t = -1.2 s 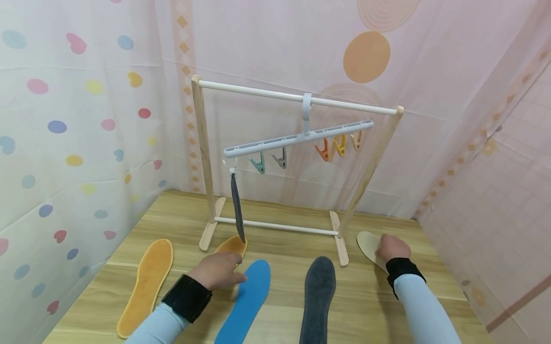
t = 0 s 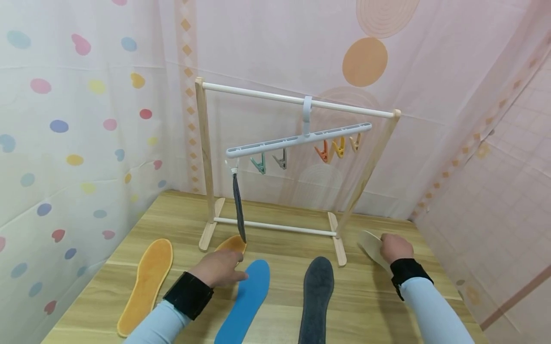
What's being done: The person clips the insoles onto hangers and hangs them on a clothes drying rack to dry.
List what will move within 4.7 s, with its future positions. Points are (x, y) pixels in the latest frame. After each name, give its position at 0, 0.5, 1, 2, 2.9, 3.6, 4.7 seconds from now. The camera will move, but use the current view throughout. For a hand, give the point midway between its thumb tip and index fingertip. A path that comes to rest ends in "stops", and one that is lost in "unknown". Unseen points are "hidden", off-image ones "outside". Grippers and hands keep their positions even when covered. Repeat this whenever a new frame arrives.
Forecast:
blue insole with beige underside: (375, 250) (371, 248) (369, 250) (353, 247) (338, 248) (326, 250) (303, 246)
left hand: (232, 269) (232, 270) (233, 268) (233, 265) (233, 263) (235, 261) (242, 233)
right hand: (370, 247) (365, 243) (358, 240) (342, 234) (329, 234) (317, 236) (293, 232)

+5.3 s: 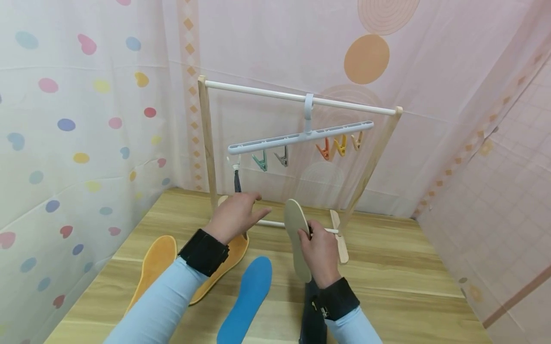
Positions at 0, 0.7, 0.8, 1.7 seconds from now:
blue insole with beige underside: (297, 240) (291, 236) (290, 236) (285, 229)
left hand: (253, 204) (251, 179) (250, 176) (248, 167)
right hand: (287, 226) (282, 222) (281, 222) (275, 216)

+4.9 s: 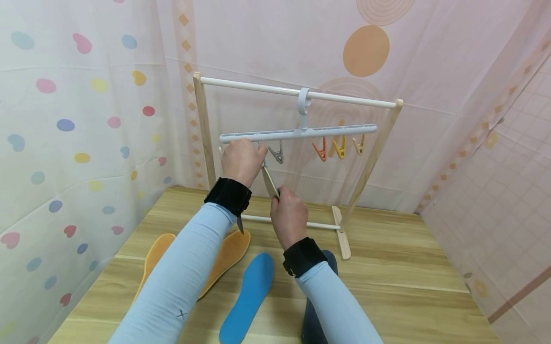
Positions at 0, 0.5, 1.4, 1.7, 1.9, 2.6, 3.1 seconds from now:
blue insole with beige underside: (272, 188) (270, 187) (267, 186) (267, 186) (266, 186) (263, 187) (257, 196)

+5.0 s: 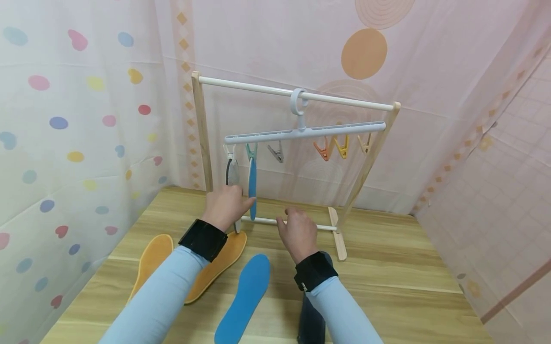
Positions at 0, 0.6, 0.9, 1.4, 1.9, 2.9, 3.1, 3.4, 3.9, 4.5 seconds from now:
dark grey insole: (309, 314) (309, 314) (309, 314) (309, 314) (309, 314) (313, 298) stops
left hand: (235, 204) (232, 222) (231, 230) (231, 235) (230, 244) (229, 249) (228, 250) (228, 253) stops
right hand: (269, 215) (278, 229) (283, 234) (297, 242) (304, 260) (306, 269) stops

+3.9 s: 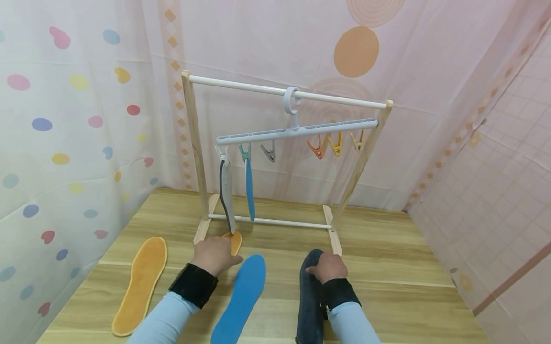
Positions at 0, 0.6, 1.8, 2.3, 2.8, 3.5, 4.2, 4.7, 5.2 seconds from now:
dark grey insole: (311, 299) (311, 298) (311, 298) (311, 296) (311, 294) (311, 292) (311, 288) (309, 284) (308, 278)
right hand: (300, 269) (302, 266) (302, 262) (305, 257) (305, 254) (302, 250) (299, 244) (298, 239) (298, 232)

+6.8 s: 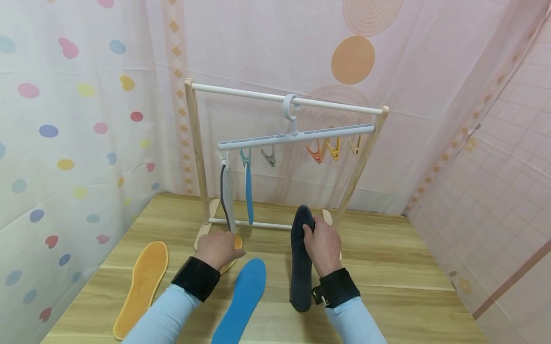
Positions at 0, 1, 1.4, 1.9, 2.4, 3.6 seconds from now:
dark grey insole: (301, 259) (299, 253) (299, 249) (298, 246) (297, 243) (293, 236)
left hand: (225, 250) (226, 239) (228, 230) (232, 222) (235, 215) (248, 183)
right hand: (295, 223) (291, 219) (291, 217) (290, 216) (288, 215) (284, 210)

